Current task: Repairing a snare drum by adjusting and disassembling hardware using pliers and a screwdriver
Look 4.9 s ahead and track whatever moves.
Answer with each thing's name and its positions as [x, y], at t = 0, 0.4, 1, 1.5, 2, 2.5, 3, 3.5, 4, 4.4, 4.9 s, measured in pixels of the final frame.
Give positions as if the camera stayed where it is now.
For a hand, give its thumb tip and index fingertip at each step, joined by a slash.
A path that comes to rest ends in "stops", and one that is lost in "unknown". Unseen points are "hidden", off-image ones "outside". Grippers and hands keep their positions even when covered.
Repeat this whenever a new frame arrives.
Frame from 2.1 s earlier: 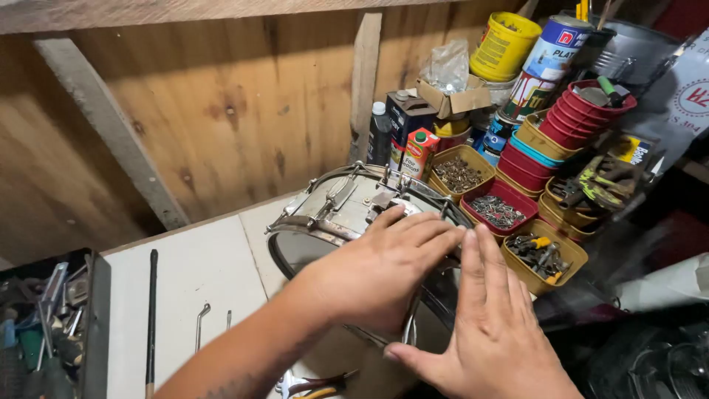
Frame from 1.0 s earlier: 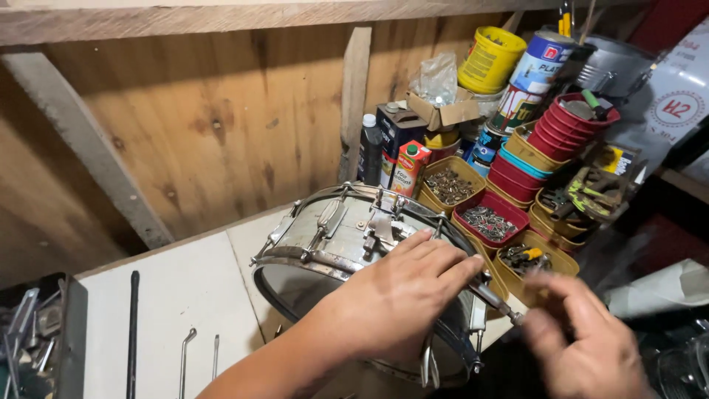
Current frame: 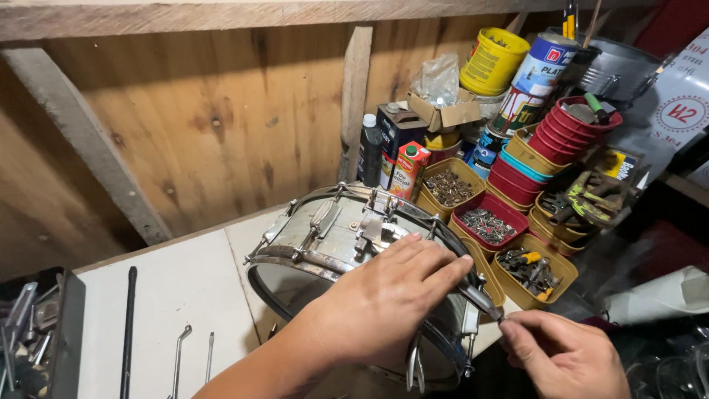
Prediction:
silver locking pliers: [427, 273] [427, 283] [433, 286] [427, 275] [427, 279] [428, 286] [438, 291] [437, 285] [435, 283] stops
left hand: [433, 297]/[466, 264] [431, 325]/[465, 267] [418, 337]/[466, 268] [432, 323]/[464, 265] [438, 319]/[476, 275] [457, 323]/[486, 291] [475, 340]/[476, 275] [459, 318]/[482, 277] [437, 368]/[484, 267] [442, 338]/[483, 268] [446, 309]/[479, 271]
right hand: [506, 325]/[503, 329] [504, 339]/[508, 319] [494, 342]/[516, 319] [504, 335]/[509, 328] [511, 354]/[503, 337] [499, 334]/[511, 340] [479, 351]/[467, 332] [477, 320]/[484, 332] [472, 307]/[475, 317] [471, 310]/[476, 317] [468, 313]/[472, 320]

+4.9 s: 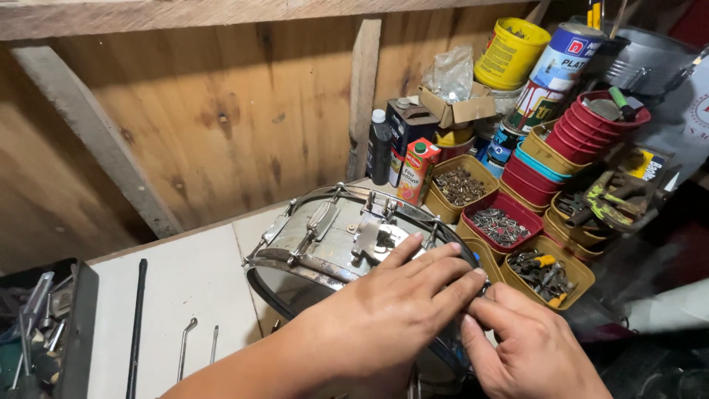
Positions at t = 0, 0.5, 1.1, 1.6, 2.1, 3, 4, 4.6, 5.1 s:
silver locking pliers: [428, 286] [429, 285] [433, 282] [429, 284] [434, 284] [437, 281] [431, 279] [428, 271] [418, 276]
left hand: [439, 318]/[475, 279] [424, 339]/[459, 294] [431, 330]/[471, 283] [439, 334]/[471, 283] [436, 337]/[473, 284] [446, 318]/[468, 287] [448, 335]/[489, 266] [436, 339]/[421, 288] [395, 335]/[390, 314]
right hand: [464, 321]/[469, 328] [483, 323]/[486, 306] [520, 314]/[517, 343] [507, 328]/[505, 333] [519, 329]/[514, 324] [500, 334]/[512, 306] [438, 363]/[493, 268] [441, 371]/[492, 264] [410, 383]/[485, 282]

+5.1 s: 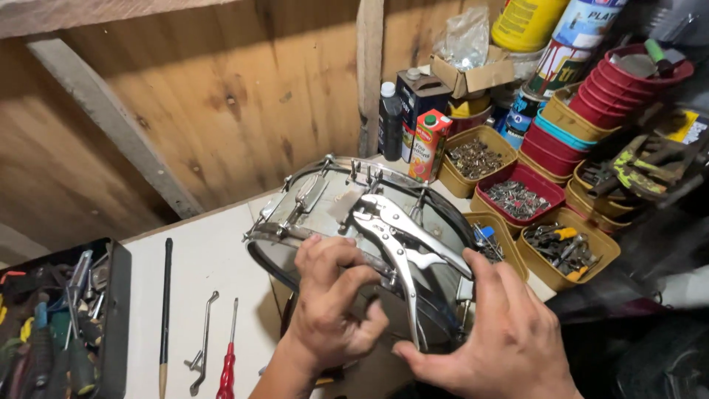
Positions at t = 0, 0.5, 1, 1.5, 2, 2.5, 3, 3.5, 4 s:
silver locking pliers: [407, 246] [411, 255] [413, 253] [416, 250] [421, 250] [420, 249] [418, 249] [422, 248] [427, 246]
left hand: [379, 302]/[374, 282] [426, 295]/[456, 255] [435, 278]/[445, 266] [432, 291]/[449, 266] [439, 264]/[447, 252] [421, 299]/[444, 256] [420, 303]/[453, 251] [433, 307]/[459, 247] [435, 289]/[439, 246]
right hand: [398, 348]/[473, 251] [405, 348]/[474, 252] [403, 346]/[474, 259] [404, 349]/[483, 259] [502, 285]/[493, 308] [505, 285]/[489, 310] [484, 285]/[494, 272] [485, 289]/[495, 279] [513, 282]/[501, 262]

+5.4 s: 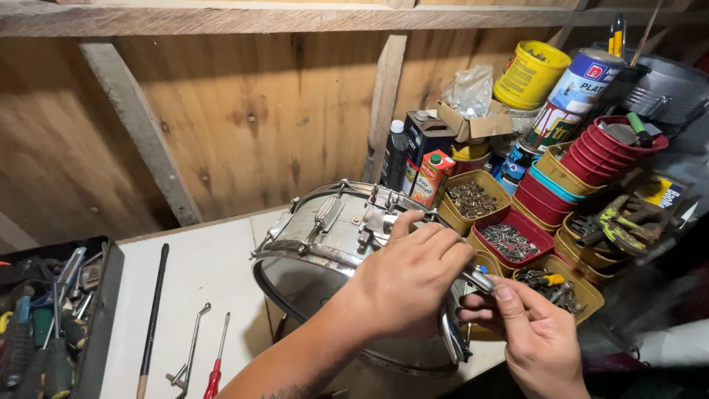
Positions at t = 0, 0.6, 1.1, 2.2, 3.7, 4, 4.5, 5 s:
left hand: [453, 277]/[460, 264] [442, 308]/[472, 273] [440, 353]/[494, 271] [456, 333]/[461, 288] [461, 305]/[464, 279] [465, 287]/[463, 275] stops
right hand: [500, 287]/[479, 278] [496, 296]/[484, 284] [499, 298]/[498, 284] [529, 313]/[494, 312] [486, 341]/[499, 272] [516, 328]/[513, 295] [461, 345]/[464, 335] [474, 361]/[458, 332]

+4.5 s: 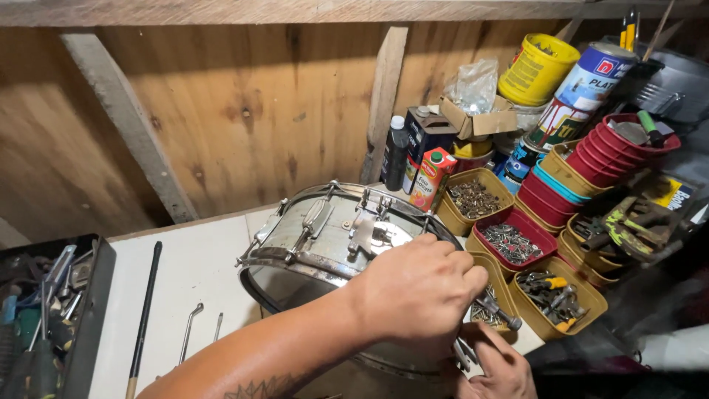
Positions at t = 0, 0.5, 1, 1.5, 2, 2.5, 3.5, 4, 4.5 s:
left hand: [469, 301]/[459, 289] [468, 304]/[457, 289] [461, 303]/[456, 290] [455, 308]/[457, 283] [453, 304]/[457, 286] [453, 306]/[457, 284] [462, 288]/[457, 284] [463, 292]/[461, 284] [461, 310]/[455, 287]
right hand: [458, 357]/[462, 347] [472, 374]/[455, 343] [443, 369]/[460, 329] [441, 354]/[492, 292] [450, 346]/[495, 296] [453, 340]/[491, 296] [507, 319]/[504, 310] [521, 310]/[505, 329] [502, 323]/[513, 305]

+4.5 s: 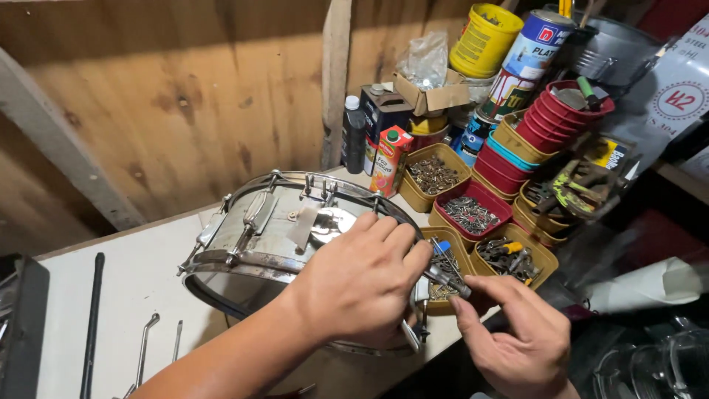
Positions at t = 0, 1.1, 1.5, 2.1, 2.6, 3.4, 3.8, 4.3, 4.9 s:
chrome snare drum: [304, 268] [301, 275] [302, 273] [298, 277] stops
left hand: [417, 291]/[409, 268] [410, 274]/[408, 266] [418, 278]/[408, 266] [410, 303]/[407, 281] [410, 297]/[423, 257] [400, 302]/[386, 298] [397, 312]/[388, 297] stops
right hand: [457, 298]/[467, 279] [471, 301]/[459, 271] [388, 372]/[445, 257] [370, 378]/[440, 270] [359, 382]/[438, 267] [365, 365]/[416, 287] [367, 364]/[421, 288] [369, 366]/[418, 293] [369, 359]/[416, 297]

